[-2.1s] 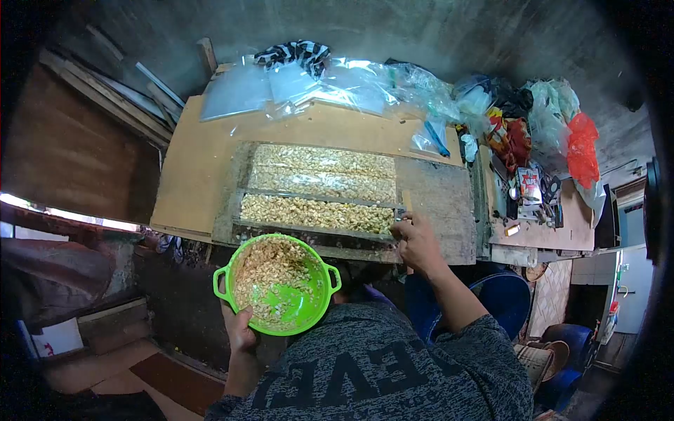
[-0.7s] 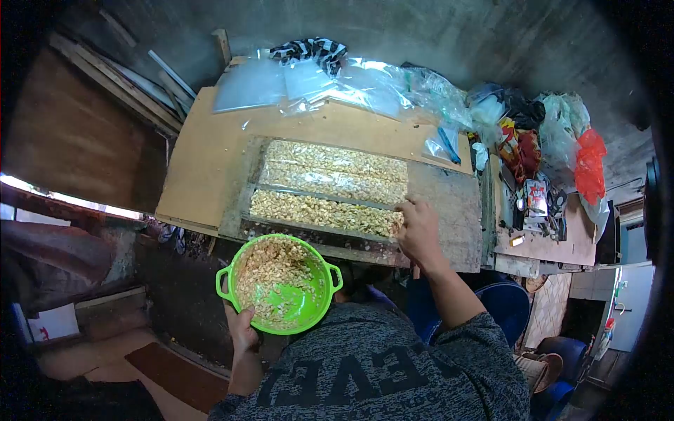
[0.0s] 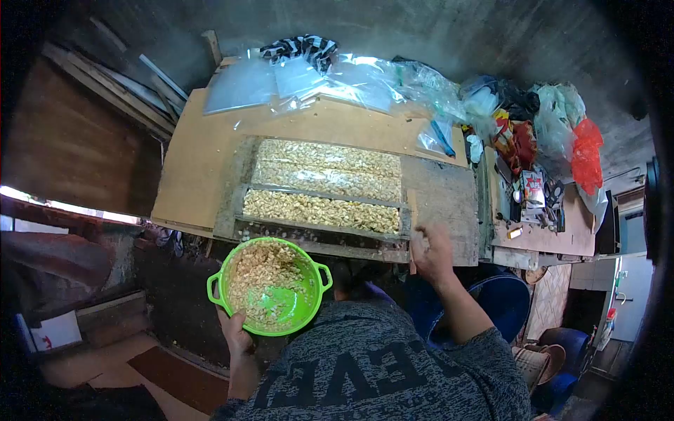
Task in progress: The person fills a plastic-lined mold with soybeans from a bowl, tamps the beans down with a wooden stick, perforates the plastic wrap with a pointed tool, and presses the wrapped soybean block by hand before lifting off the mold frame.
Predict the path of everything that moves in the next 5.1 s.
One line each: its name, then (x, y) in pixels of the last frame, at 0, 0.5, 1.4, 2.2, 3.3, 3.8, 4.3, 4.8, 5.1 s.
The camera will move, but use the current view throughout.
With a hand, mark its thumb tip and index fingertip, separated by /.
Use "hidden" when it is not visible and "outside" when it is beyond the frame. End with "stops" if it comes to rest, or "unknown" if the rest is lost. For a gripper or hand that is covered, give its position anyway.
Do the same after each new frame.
green plastic colander of soybeans: (270, 286) (265, 285) (248, 286) (178, 225) (198, 202) (198, 204) (191, 200) stops
flat wooden stick: (413, 229) (413, 229) (413, 229) (404, 238) (198, 213) (215, 214) (263, 220) (301, 222) (277, 219)
left hand: (244, 313)/(224, 281) (240, 312)/(220, 280) (217, 313)/(207, 288) (153, 250)/(149, 239) (167, 223)/(162, 210) (166, 221)/(165, 214) (163, 243)/(164, 229) (189, 272)/(187, 270) (201, 278)/(197, 277)
right hand: (416, 236)/(419, 226) (396, 255)/(398, 248) (387, 226)/(386, 216) (416, 244)/(422, 241) (246, 246)/(253, 246) (261, 251)/(270, 252) (294, 256)/(301, 256) (317, 258)/(325, 260) (292, 254)/(299, 253)

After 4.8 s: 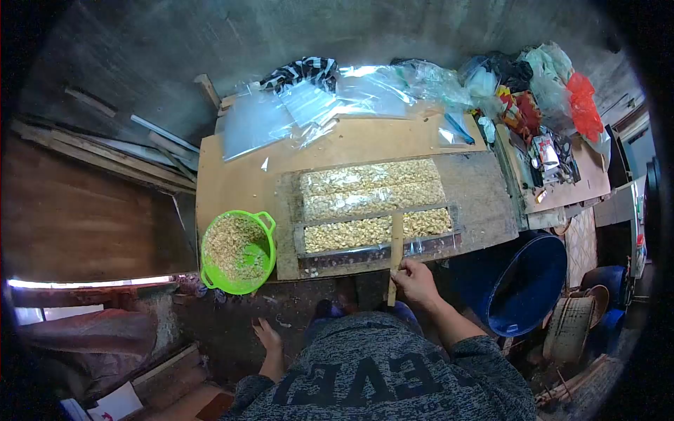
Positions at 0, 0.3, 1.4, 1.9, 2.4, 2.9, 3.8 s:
flat wooden stick: (396, 259) (365, 262) (432, 249) (428, 253) (440, 250) (452, 244) (462, 245)
left hand: (258, 317)/(254, 315) (272, 319)/(265, 319) (284, 317)/(277, 318) (289, 319)/(283, 320) (297, 317)/(290, 317) (305, 313)/(297, 314) (314, 314)/(306, 314)
right hand: (390, 274)/(395, 272) (366, 276)/(371, 273) (431, 266)/(432, 267) (430, 270)/(432, 268) (441, 265)/(443, 263) (451, 260)/(452, 259) (462, 257)/(462, 259)

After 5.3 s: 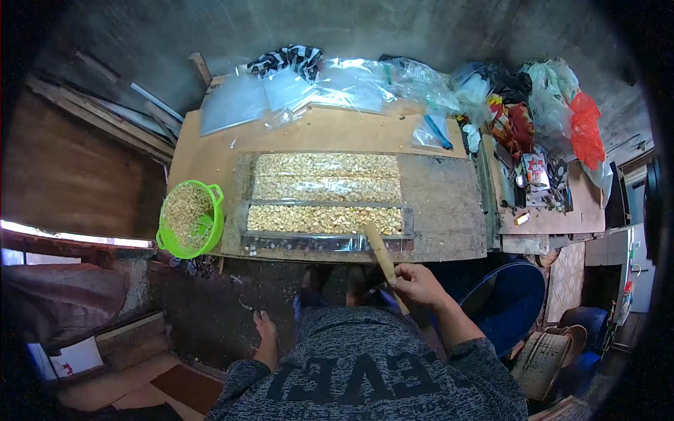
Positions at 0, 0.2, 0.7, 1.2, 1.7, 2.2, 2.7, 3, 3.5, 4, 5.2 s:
flat wooden stick: (386, 266) (405, 266) (410, 258) (416, 267) (415, 256) (438, 240) (437, 234) stops
left hand: (263, 308)/(255, 309) (263, 309)/(257, 308) (267, 304)/(256, 304) (269, 302)/(257, 303) (269, 303)/(256, 304) (264, 313)/(251, 311) (258, 305)/(246, 300) (260, 277)/(245, 256) (264, 241)/(249, 216) (267, 246)/(253, 217) (248, 240)/(235, 213)
right hand: (389, 284)/(392, 282) (407, 282)/(406, 280) (411, 271)/(412, 272) (418, 283)/(420, 281) (416, 271)/(418, 268) (443, 247)/(444, 247) (384, 229)/(380, 216) (380, 275)/(382, 263) (372, 327)/(371, 327) (327, 263)/(328, 251) (245, 208)/(242, 204)

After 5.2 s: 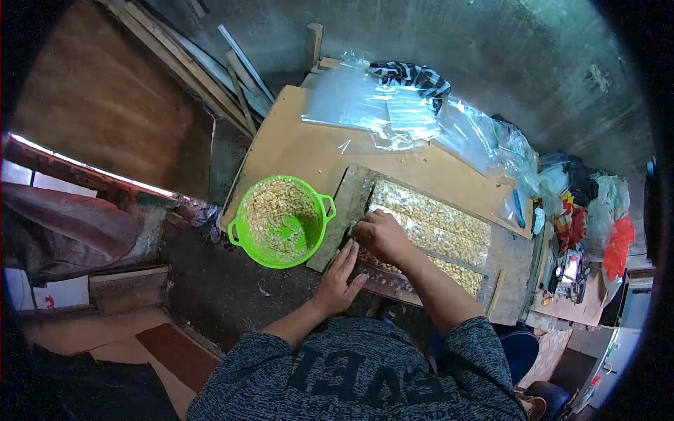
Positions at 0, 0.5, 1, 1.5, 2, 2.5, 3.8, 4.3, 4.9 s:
left hand: (364, 275)/(354, 242) (361, 272)/(350, 239) (359, 268)/(349, 237) (358, 243)/(347, 210) (354, 233)/(357, 225) (355, 232)/(352, 232) (355, 228)/(347, 229) stops
right hand: (360, 236)/(357, 230) (359, 242)/(354, 232) (356, 237)/(351, 231) (363, 233)/(355, 214) (415, 283)/(414, 268) (414, 287)/(415, 275) (412, 294)/(413, 282) (412, 294)/(413, 283) (404, 287)/(405, 275)

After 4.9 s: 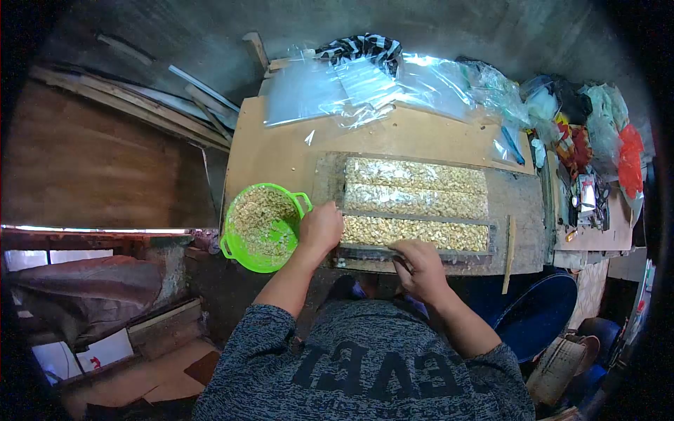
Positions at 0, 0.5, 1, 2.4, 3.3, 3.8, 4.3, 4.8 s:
left hand: (339, 212)/(331, 214) (334, 211)/(329, 217) (328, 232)/(326, 219) (319, 297)/(317, 273) (336, 278)/(332, 252) (335, 271)/(330, 245) (360, 261)/(352, 232) (356, 276)/(351, 257)
right hand: (396, 260)/(392, 248) (357, 234)/(349, 223) (376, 237)/(374, 229) (265, 245)/(264, 238) (358, 229)/(360, 222) (353, 229)/(346, 219) (374, 233)/(368, 223) (342, 221)/(349, 206)

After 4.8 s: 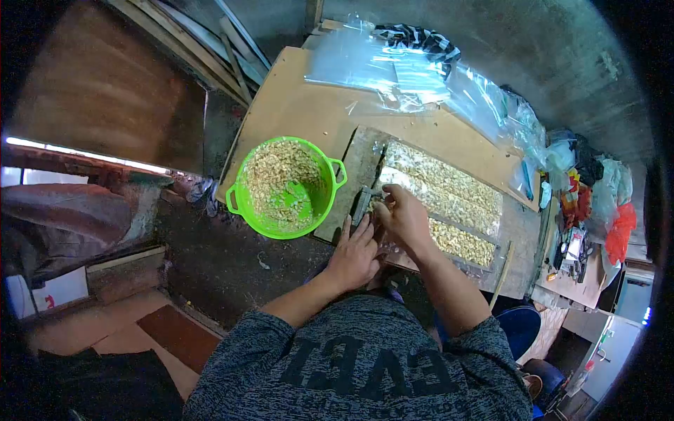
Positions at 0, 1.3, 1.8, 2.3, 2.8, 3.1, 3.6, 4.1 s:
left hand: (372, 263)/(371, 242) (371, 270)/(372, 246) (373, 245)/(372, 212) (384, 247)/(382, 212) (381, 246)/(382, 212) (381, 246)/(383, 212) (383, 248)/(383, 212) (376, 241)/(380, 213)
right hand: (378, 204)/(386, 191) (374, 237)/(374, 215) (384, 238)/(389, 212) (478, 266)/(496, 252) (482, 274)/(497, 262) (474, 273)/(493, 258) (468, 269)/(488, 252) (466, 273)/(488, 253)

